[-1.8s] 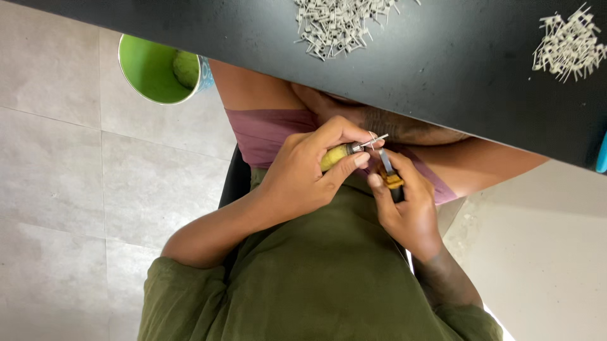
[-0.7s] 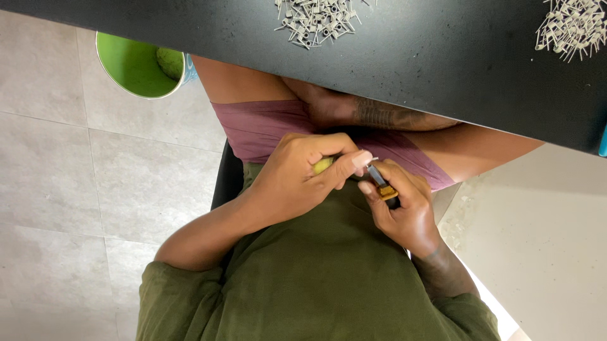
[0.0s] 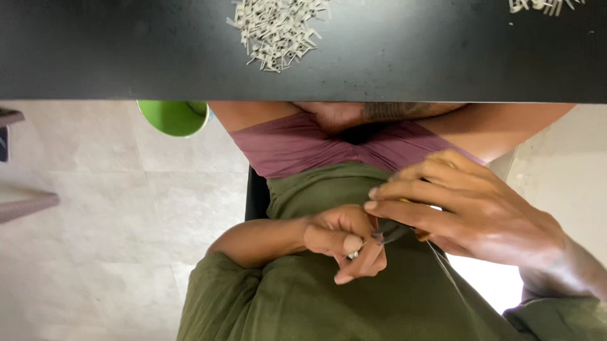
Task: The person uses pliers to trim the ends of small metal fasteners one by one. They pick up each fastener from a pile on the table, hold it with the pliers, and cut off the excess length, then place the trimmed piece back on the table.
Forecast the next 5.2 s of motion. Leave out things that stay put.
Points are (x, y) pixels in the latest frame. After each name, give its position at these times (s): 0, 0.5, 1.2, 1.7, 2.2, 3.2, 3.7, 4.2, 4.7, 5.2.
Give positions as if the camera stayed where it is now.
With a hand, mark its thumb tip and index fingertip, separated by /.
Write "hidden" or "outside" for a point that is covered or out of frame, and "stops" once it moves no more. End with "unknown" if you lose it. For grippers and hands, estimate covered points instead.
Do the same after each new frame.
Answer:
yellow-handled metal rod tool: (354, 254) (358, 247) (349, 190) (343, 154) (357, 168) (362, 148) (332, 185) (310, 193) (323, 197) (326, 196)
yellow and black pliers: (417, 230) (412, 201) (395, 176) (406, 172) (415, 168) (421, 170) (392, 192) (374, 196) (376, 187) (377, 190)
small two-pronged metal fastener: (354, 255) (366, 242) (369, 146) (370, 144) (377, 149) (367, 146) (337, 185) (316, 191) (322, 199) (324, 198)
left hand: (358, 248)/(343, 279) (366, 235)/(344, 275) (360, 137)/(369, 156) (360, 135)/(368, 160) (371, 137)/(372, 176) (360, 152)/(358, 146) (323, 182)/(334, 179) (301, 187)/(306, 187) (312, 188)/(316, 189) (315, 188)/(325, 190)
right hand: (417, 202)/(378, 209) (386, 177)/(380, 186) (373, 166)/(369, 142) (376, 164)/(372, 148) (390, 161)/(381, 150) (400, 155)/(397, 137) (389, 178)/(363, 149) (378, 174)/(340, 154) (365, 164)/(336, 151) (369, 162)/(338, 153)

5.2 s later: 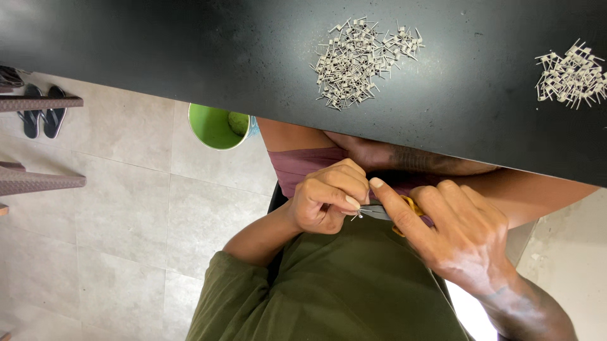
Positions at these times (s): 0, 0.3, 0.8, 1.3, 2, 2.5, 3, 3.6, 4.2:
yellow-handled metal rod tool: (358, 214) (359, 217) (360, 216) (358, 216) (338, 256) (346, 217) (352, 185) (362, 190) (383, 185)
yellow and black pliers: (406, 216) (421, 221) (399, 222) (398, 223) (395, 243) (440, 239) (391, 220) (396, 215) (399, 220)
small two-pronged metal fastener: (358, 215) (358, 219) (361, 214) (360, 214) (342, 255) (359, 214) (372, 181) (385, 186) (389, 189)
left hand: (351, 205)/(358, 209) (355, 209)/(357, 213) (356, 202)/(355, 208) (355, 207)/(355, 207) (336, 247)/(340, 248) (354, 206)/(358, 210) (374, 173)/(363, 184) (382, 177)/(371, 184) (385, 183)/(370, 187)
right hand: (403, 191)/(376, 179) (409, 219)/(400, 182) (406, 208)/(379, 189) (401, 206)/(378, 189) (389, 218)/(364, 219) (411, 217)/(412, 210) (374, 222)/(373, 197) (379, 214)/(378, 196) (381, 217)/(381, 204)

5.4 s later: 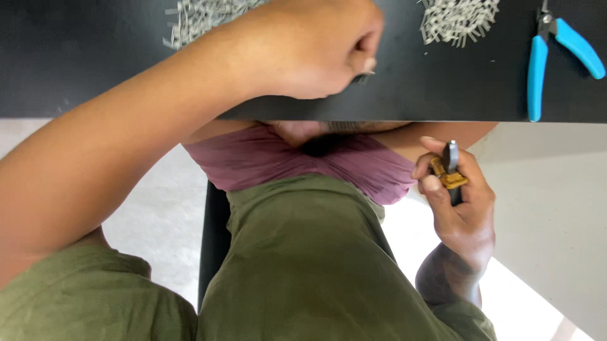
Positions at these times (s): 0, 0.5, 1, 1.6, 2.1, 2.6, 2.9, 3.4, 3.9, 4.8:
yellow-handled metal rod tool: (363, 74) (297, 176) (299, 171) (301, 181) (302, 171) (289, 172) (279, 170) (274, 173) (278, 167) (275, 163)
yellow and black pliers: (452, 178) (478, 141) (441, 58) (314, 57) (398, 164) (394, 165) (360, 183) (329, 189) (334, 187) (331, 191)
small two-pronged metal fastener: hidden hidden hidden hidden (342, 152) (317, 154) (300, 157) (294, 162) (309, 153) (301, 154)
left hand: (366, 62)/(350, 75) (313, 177)/(313, 187) (316, 169)/(312, 178) (320, 181)/(314, 188) (319, 181)/(333, 140) (306, 180)/(315, 149) (293, 175)/(296, 155) (286, 176)/(287, 166) (291, 171)/(292, 154) (277, 161)/(285, 148)
right hand: (429, 178)/(429, 141) (435, 109)/(455, 125) (432, 18)/(425, 5) (322, 44)/(293, 32) (340, 156)/(358, 150) (376, 165)/(396, 146) (335, 185)/(340, 158) (310, 184)/(312, 161) (313, 183)/(317, 164) (310, 190)/(311, 169)

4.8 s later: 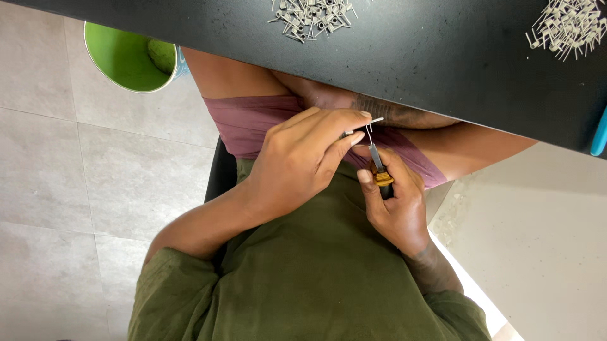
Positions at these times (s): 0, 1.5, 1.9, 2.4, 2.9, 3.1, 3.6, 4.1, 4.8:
yellow-handled metal rod tool: (348, 133) (347, 128) (345, 130) (360, 132) (367, 125) (344, 128) (362, 130) (340, 140) (342, 153)
yellow and black pliers: (382, 177) (383, 169) (384, 171) (381, 170) (378, 169) (378, 168) (380, 169) (382, 166) (390, 187)
small two-pronged metal fastener: (369, 130) (369, 119) (369, 120) (364, 135) (362, 133) (361, 128) (363, 134) (365, 133) (371, 154)
left hand: (353, 131)/(364, 119) (353, 129)/(363, 124) (356, 133)/(367, 123) (354, 140)/(361, 128) (342, 131)/(363, 123) (351, 130)/(358, 124) (352, 139)/(362, 129) (359, 133)/(360, 138) (373, 143)/(366, 158)
right hand: (362, 171)/(362, 149) (361, 165)/(358, 146) (363, 168)/(359, 146) (361, 167)/(361, 146) (357, 165)/(356, 144) (359, 163)/(357, 141) (360, 165)/(358, 146) (361, 163)/(358, 147) (370, 179)/(366, 161)

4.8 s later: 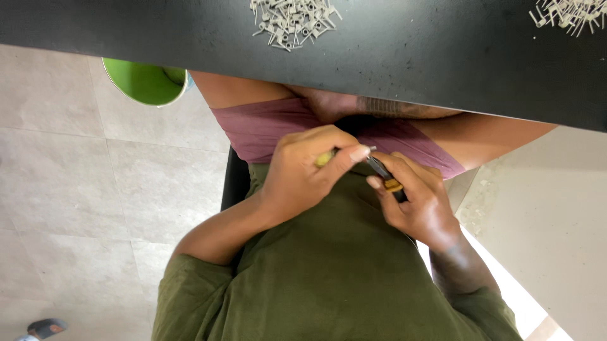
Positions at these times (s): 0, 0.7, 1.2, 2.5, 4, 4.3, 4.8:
yellow-handled metal rod tool: (335, 155) (363, 264) hidden (356, 165) (365, 162) (345, 180) (320, 184)
yellow and black pliers: (392, 184) (432, 240) (468, 179) (411, 174) (419, 182) (405, 192) (385, 197)
small two-pronged metal fastener: (368, 152) (366, 265) (385, 177) (376, 150) (367, 163) (349, 180) (325, 183)
left hand: (365, 143)/(361, 158) (372, 259)/(346, 278) (383, 163)/(398, 171) (371, 133)/(371, 174) (353, 164)/(354, 155) (332, 174)/(338, 170) (311, 173)/(320, 178)
right hand: (370, 178)/(365, 160) (411, 219)/(389, 217) (432, 197)/(442, 152) (384, 164)/(378, 149) (418, 154)/(397, 139) (419, 159)/(379, 142) (400, 174)/(359, 148)

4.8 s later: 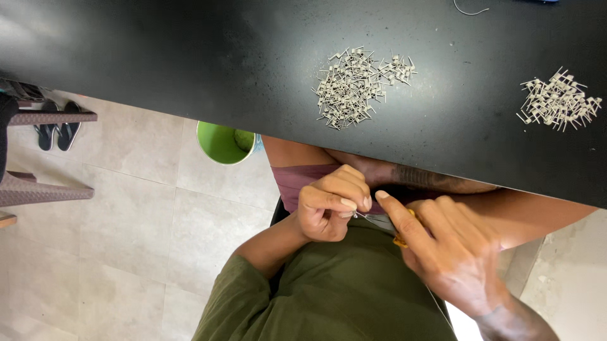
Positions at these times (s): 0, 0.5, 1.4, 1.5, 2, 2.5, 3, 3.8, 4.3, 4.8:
yellow-handled metal rod tool: (354, 214) (362, 222) (361, 227) (363, 228) (362, 225) (352, 227) (343, 261) (344, 203) (347, 209) (363, 201)
yellow and black pliers: (404, 232) (410, 225) (418, 232) (411, 235) (400, 234) (397, 243) (397, 252) (436, 250) (386, 231) (386, 233)
small two-pronged metal fastener: (358, 215) (361, 224) (362, 230) (364, 229) (364, 224) (355, 226) (349, 258) (367, 196) (371, 204) (369, 206)
left hand: (348, 206)/(354, 208) (359, 214)/(362, 215) (361, 220)/(358, 218) (362, 224)/(359, 219) (361, 214)/(358, 218) (349, 218)/(350, 219) (344, 254)/(345, 255) (367, 191)/(362, 197) (366, 193)/(357, 201) (363, 199)/(355, 204)
right hand: (415, 215)/(384, 193) (404, 201)/(383, 190) (415, 219)/(400, 193) (403, 228)/(391, 197) (399, 221)/(380, 201) (398, 230)/(376, 208) (397, 226)/(370, 227) (410, 243)/(406, 225) (371, 231)/(371, 214) (369, 231)/(370, 220)

